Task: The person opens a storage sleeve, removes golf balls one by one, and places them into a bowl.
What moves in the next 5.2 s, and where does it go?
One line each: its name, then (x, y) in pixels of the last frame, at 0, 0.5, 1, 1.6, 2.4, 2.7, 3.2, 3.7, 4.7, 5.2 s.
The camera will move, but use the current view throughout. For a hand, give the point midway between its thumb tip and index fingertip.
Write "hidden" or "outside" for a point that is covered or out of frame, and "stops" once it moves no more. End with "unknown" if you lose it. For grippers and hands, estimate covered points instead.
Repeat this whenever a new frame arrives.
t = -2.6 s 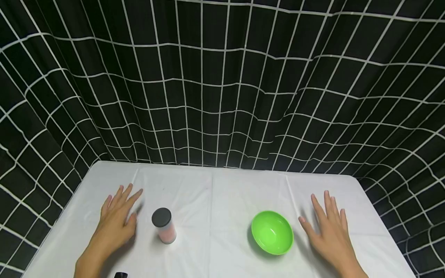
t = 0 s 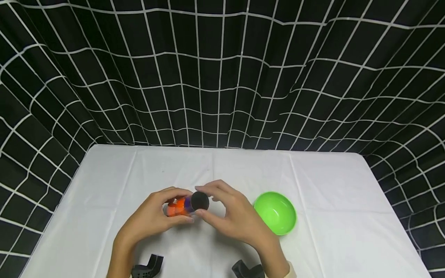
clear plastic storage sleeve: (184, 205) (182, 207) (181, 210) (179, 208) (176, 207) (176, 207) (176, 204) (176, 206) (168, 204) (167, 202)
black round cap: (200, 202) (201, 204) (201, 211) (199, 208) (197, 205) (197, 207) (197, 204) (198, 206) (210, 198) (209, 208)
blue golf ball: (191, 204) (191, 205) (190, 211) (189, 208) (186, 206) (186, 206) (186, 204) (186, 206) (179, 202) (178, 200)
orange golf ball: (181, 206) (179, 208) (177, 210) (174, 207) (171, 207) (171, 206) (171, 205) (170, 206) (162, 204) (161, 203)
orange golf ball: (172, 209) (169, 210) (165, 210) (162, 207) (158, 207) (158, 206) (158, 205) (157, 207) (149, 206) (147, 206)
left hand: (207, 203) (205, 204) (200, 206) (197, 204) (194, 200) (194, 200) (194, 199) (193, 200) (186, 197) (185, 196)
right hand: (209, 195) (207, 199) (207, 207) (206, 205) (204, 202) (204, 203) (204, 199) (204, 202) (218, 193) (215, 202)

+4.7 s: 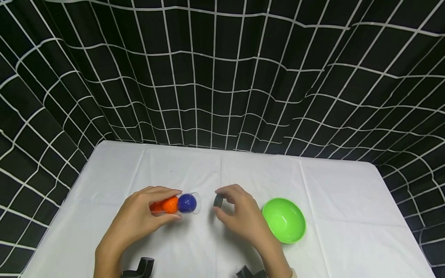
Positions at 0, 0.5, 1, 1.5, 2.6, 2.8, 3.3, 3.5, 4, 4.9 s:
black round cap: (218, 201) (215, 211) (221, 216) stops
blue golf ball: (187, 203) (186, 202) (186, 202) (189, 202) (189, 200) (191, 200) (193, 198) (197, 197) (204, 196) (224, 196)
orange golf ball: (170, 205) (169, 203) (169, 204) (173, 204) (171, 201) (172, 200) (174, 198) (179, 197) (183, 197) (173, 204)
orange golf ball: (156, 206) (155, 206) (156, 205) (160, 207) (157, 202) (158, 202) (162, 200) (163, 200) (166, 198) (161, 208)
right hand: (226, 196) (222, 205) (228, 209) (231, 212) (217, 194) (215, 195) (213, 193) (213, 192) (217, 191) (235, 191)

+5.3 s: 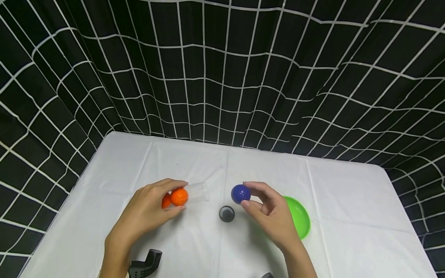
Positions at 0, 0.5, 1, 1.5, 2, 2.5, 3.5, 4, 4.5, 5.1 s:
blue golf ball: (241, 194) (262, 194) (279, 196) (282, 201) (286, 204) (284, 209) (282, 226) stops
right hand: (251, 190) (270, 190) (286, 192) (287, 195) (289, 197) (287, 202) (287, 194) (265, 193) (234, 190) (234, 192)

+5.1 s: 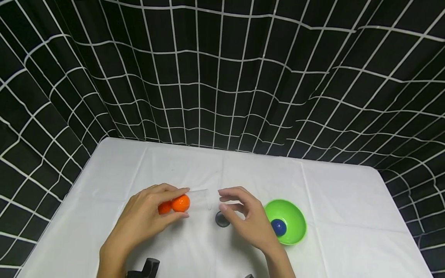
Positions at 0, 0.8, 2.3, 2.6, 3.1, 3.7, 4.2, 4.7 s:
orange golf ball: (181, 203) (176, 198) (207, 200) (210, 201) (218, 199) (235, 196) (251, 194) (265, 196)
orange golf ball: (165, 206) (162, 194) (189, 199) (190, 199) (189, 197) (187, 196) (176, 197) (165, 198)
right hand: (229, 195) (224, 197) (219, 195) (221, 194) (229, 193) (244, 192) (258, 191) (270, 191)

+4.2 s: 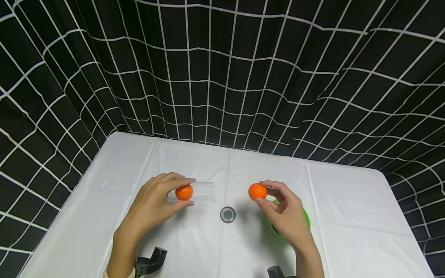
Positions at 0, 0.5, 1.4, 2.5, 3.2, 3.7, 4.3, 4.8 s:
clear plastic storage sleeve: (190, 192) (191, 191) (193, 193) (192, 193) (192, 196) (197, 196) (209, 206) (209, 205)
orange golf ball: (257, 192) (271, 194) (289, 203) (285, 209) (282, 212) stops
orange golf ball: (184, 192) (172, 192) (175, 193) (174, 193) (175, 195) (179, 197) (190, 204) (192, 200)
left hand: (206, 188) (206, 187) (210, 189) (207, 188) (208, 191) (212, 193) (222, 200) (221, 201)
right hand: (264, 189) (276, 189) (291, 198) (294, 203) (288, 202) (272, 201) (245, 204) (243, 204)

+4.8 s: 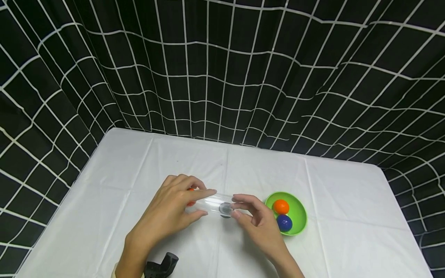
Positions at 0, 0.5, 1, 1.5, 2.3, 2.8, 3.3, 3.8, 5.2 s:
clear plastic storage sleeve: (207, 201) (208, 202) (208, 202) (208, 202) (206, 199) (206, 196) (204, 196) (203, 193) (200, 188)
orange golf ball: (191, 196) (212, 203) (230, 206) (231, 206) (237, 205) (246, 202) (260, 199) (276, 196) (295, 203)
left hand: (220, 196) (221, 198) (221, 197) (221, 197) (220, 193) (219, 191) (217, 190) (217, 189) (212, 182)
right hand: (241, 200) (241, 200) (243, 200) (242, 200) (246, 199) (255, 197) (267, 194) (281, 192) (296, 197)

